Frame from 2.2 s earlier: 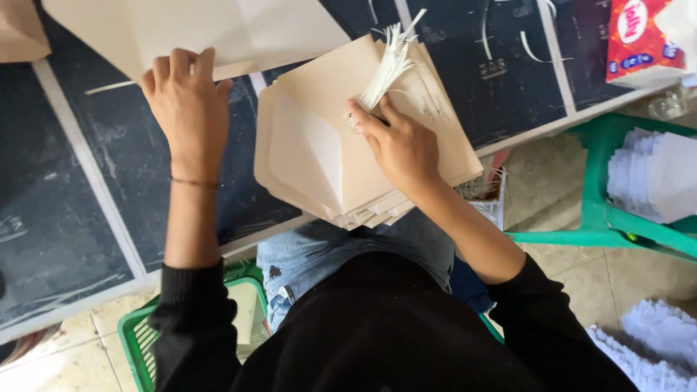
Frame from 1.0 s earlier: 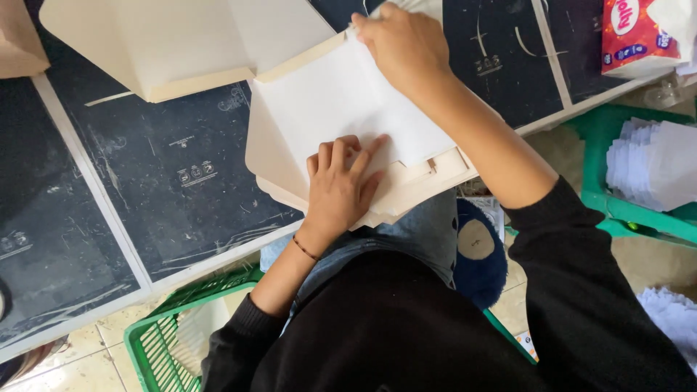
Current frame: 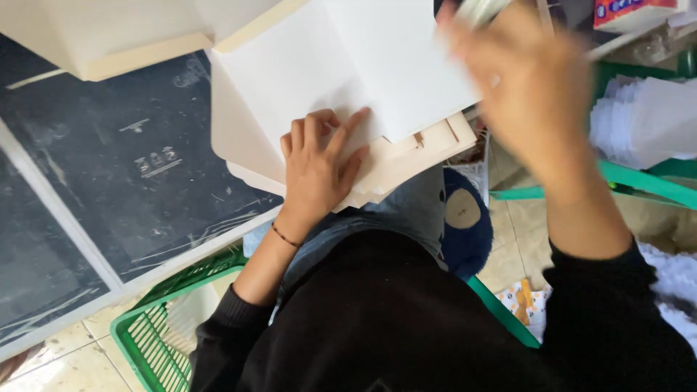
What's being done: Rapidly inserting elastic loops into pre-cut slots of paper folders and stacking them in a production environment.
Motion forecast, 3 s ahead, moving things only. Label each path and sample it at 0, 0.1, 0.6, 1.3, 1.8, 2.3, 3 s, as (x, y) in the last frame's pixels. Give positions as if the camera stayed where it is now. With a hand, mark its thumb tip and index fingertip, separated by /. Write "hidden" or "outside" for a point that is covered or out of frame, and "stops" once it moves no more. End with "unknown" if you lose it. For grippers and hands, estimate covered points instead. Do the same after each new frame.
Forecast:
cream paper envelope: (343, 71) (344, 71) (343, 71) (347, 77) (348, 76) (349, 64) (314, 91)
thick bundle of white paper strips: (479, 11) (461, 61) (453, 83) outside outside outside outside
left hand: (363, 147)/(361, 111) (363, 146)/(361, 112) (363, 146)/(362, 110) (365, 156)/(408, 37) (366, 154)/(405, 36) (363, 158)/(392, 30) (362, 117)/(330, 54)
right hand: (446, 76)/(420, 57) (427, 119)/(408, 101) (411, 132)/(416, 120) outside outside outside (333, 64)/(316, 30)

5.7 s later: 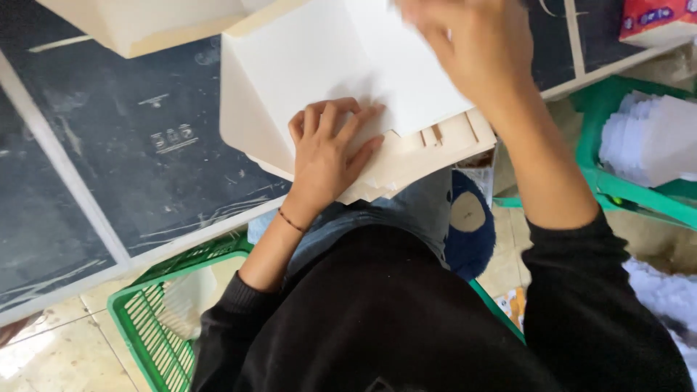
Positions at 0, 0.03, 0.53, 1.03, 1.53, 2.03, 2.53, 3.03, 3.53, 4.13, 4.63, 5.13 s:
cream paper envelope: (354, 65) (353, 66) (354, 72) (357, 57) (358, 55) (354, 57) (349, 51) (351, 63) (353, 58) (358, 57) (387, 58) (342, 82)
thick bundle of white paper strips: (421, 10) (421, 10) (468, 87) (513, 37) outside (521, 46) (592, 64) (552, 147) hidden hidden hidden hidden
small metal cutter blade: hidden hidden (444, 144) hidden hidden hidden hidden hidden (568, 138) (581, 139) outside (355, 76)
left hand: (379, 134)/(375, 105) (379, 134)/(375, 104) (380, 133)/(376, 104) (357, 151)/(325, 50) (360, 153)/(313, 37) (362, 149)/(316, 33) (364, 147)/(321, 28) (380, 159)/(339, 42) (380, 157)/(340, 43) (375, 156)/(332, 37) (370, 151)/(324, 35) (302, 139)/(303, 99)

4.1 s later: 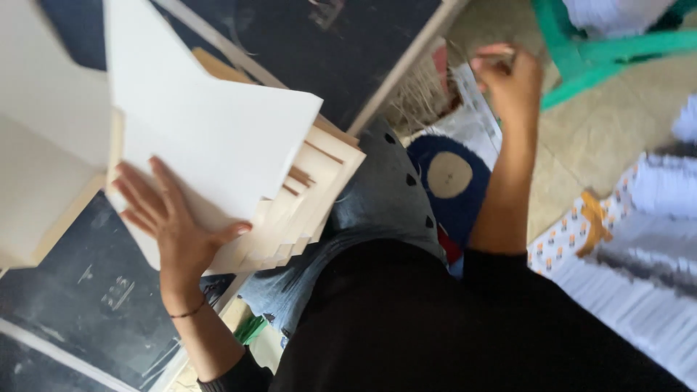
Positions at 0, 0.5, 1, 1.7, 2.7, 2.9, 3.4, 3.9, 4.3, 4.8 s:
cream paper envelope: (191, 152) (167, 171) (199, 176) (187, 201) hidden hidden hidden hidden hidden hidden
cream paper envelope: (44, 152) (44, 152) (44, 152) (44, 157) (222, 134) (216, 126) (212, 138) (217, 147) (211, 135) (191, 146)
small metal cutter blade: (490, 57) (235, 16) (185, 179) (203, 175) hidden hidden (109, 59) (292, 202) (260, 160) (198, 80)
thin bunch of white paper strips: hidden hidden hidden hidden hidden hidden hidden (233, 185) (212, 147) (168, 69)
left hand: (256, 228)/(144, 163) (248, 227)/(132, 169) (224, 223)/(203, 191) (44, 224)/(16, 211) (220, 244)/(225, 257) (226, 226)/(223, 234) (236, 210)/(205, 193) (244, 209)/(211, 188) (234, 233)/(217, 189) (255, 234)/(144, 147)
right hand: (473, 60)/(480, 56) (213, 59)/(192, 56) (195, 173)/(166, 132) (203, 179)/(178, 129) (233, 48)/(201, 7) (214, 38)/outside (139, 72)/(122, 63) (285, 204)/(265, 195) (272, 118)/(241, 105) (180, 72)/(178, 82)

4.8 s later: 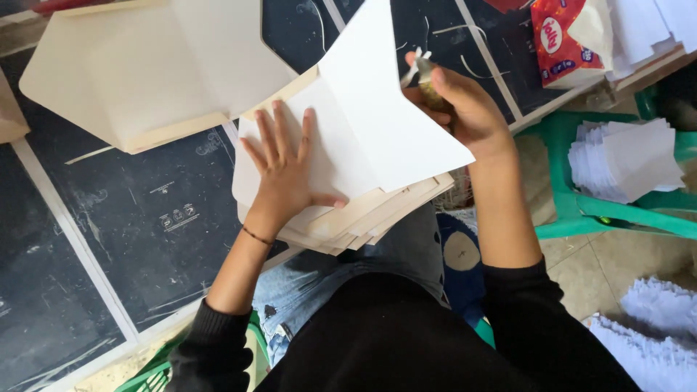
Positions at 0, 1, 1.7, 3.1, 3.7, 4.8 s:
cream paper envelope: (348, 125) (311, 159) hidden hidden hidden hidden
cream paper envelope: (163, 68) (173, 63) (338, 122) (330, 138) (329, 129) (302, 156)
small metal cutter blade: (427, 82) (342, 137) (453, 12) hidden (398, 190) (333, 141)
thin bunch of white paper strips: (414, 68) (349, 112) (502, 18) hidden (422, 158) (349, 114)
left hand: (347, 213)/(310, 111) (168, 122)/(171, 127) (347, 191)/(335, 195) (349, 183)/(342, 158) (345, 193)/(344, 160) (310, 181)/(307, 136)
right hand: (430, 72)/(404, 78) (337, 141)/(322, 119) (441, 37)/(439, 21) unknown

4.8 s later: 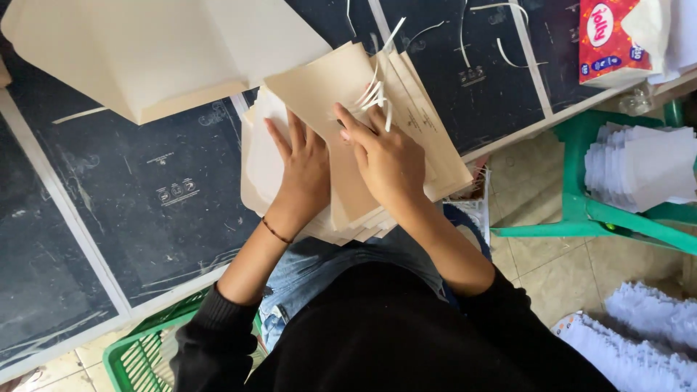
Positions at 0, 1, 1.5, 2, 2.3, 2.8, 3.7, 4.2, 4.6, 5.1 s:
cream paper envelope: (174, 46) (375, 111) (369, 118) (353, 124) (355, 116) (363, 117) (365, 121) (366, 118) (354, 130) (326, 143)
small metal cutter blade: (354, 126) (427, 59) (481, 9) (451, 96) (438, 136) (419, 189) (420, 196) (524, 48) (419, 63) (386, 99)
thin bunch of white paper strips: (376, 98) (480, 45) (562, 3) (391, 3) (450, 54) (438, 162) (450, 177) (544, 33) (421, 51) (394, 84)
left hand: (323, 165)/(325, 116) (340, 192)/(337, 185) (353, 200)/(351, 185) (366, 190)/(365, 153) (367, 188)/(365, 153) (367, 192)/(370, 157) (369, 191)/(371, 157) (338, 202)/(343, 120) (373, 199)/(334, 93) (322, 178)/(314, 124)
right hand: (355, 132)/(338, 106) (361, 130)/(349, 103) (476, 44)/(476, 5) (354, 47)/(344, 36) (401, 103)/(384, 94) (410, 197)/(401, 177) (415, 201)/(402, 184) (544, 58)/(518, 65) (426, 85)/(400, 67) (355, 121)/(341, 91)

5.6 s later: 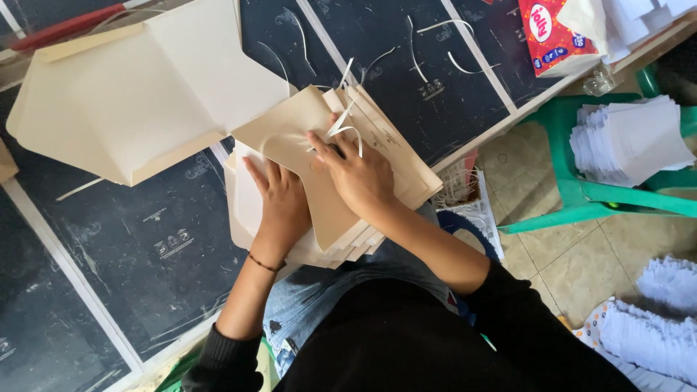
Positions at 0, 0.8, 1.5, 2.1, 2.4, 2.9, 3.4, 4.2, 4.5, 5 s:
cream paper envelope: (153, 89) (138, 83) (338, 139) (327, 148) (328, 148) (326, 150) (334, 144) (334, 145) (333, 144) (333, 139)
small metal cutter blade: (332, 150) (332, 150) hidden hidden hidden hidden (325, 60) (404, 204) (392, 202) (453, 65)
thin bunch of white paper strips: (343, 124) (347, 126) (480, 24) (376, 45) (341, 52) (363, 50) (372, 27) (421, 174) (408, 169) (486, 51)
left hand: (313, 200)/(305, 157) (152, 134)/(151, 141) (354, 215)/(337, 202) (347, 208)/(339, 174) (348, 205)/(336, 172) (347, 205)/(335, 171) (349, 205)/(337, 171) (351, 207)/(342, 173) (351, 207)/(342, 172) (322, 222)/(323, 159)
right hand: (321, 156)/(308, 135) (335, 150)/(314, 131) (419, 62)/(417, 37) (315, 102)/(304, 91) (333, 92)/(304, 77) (326, 97)/(316, 83) (338, 71)/(322, 52) (402, 211)/(389, 198) (387, 207)/(376, 193) (468, 70)/(458, 61)

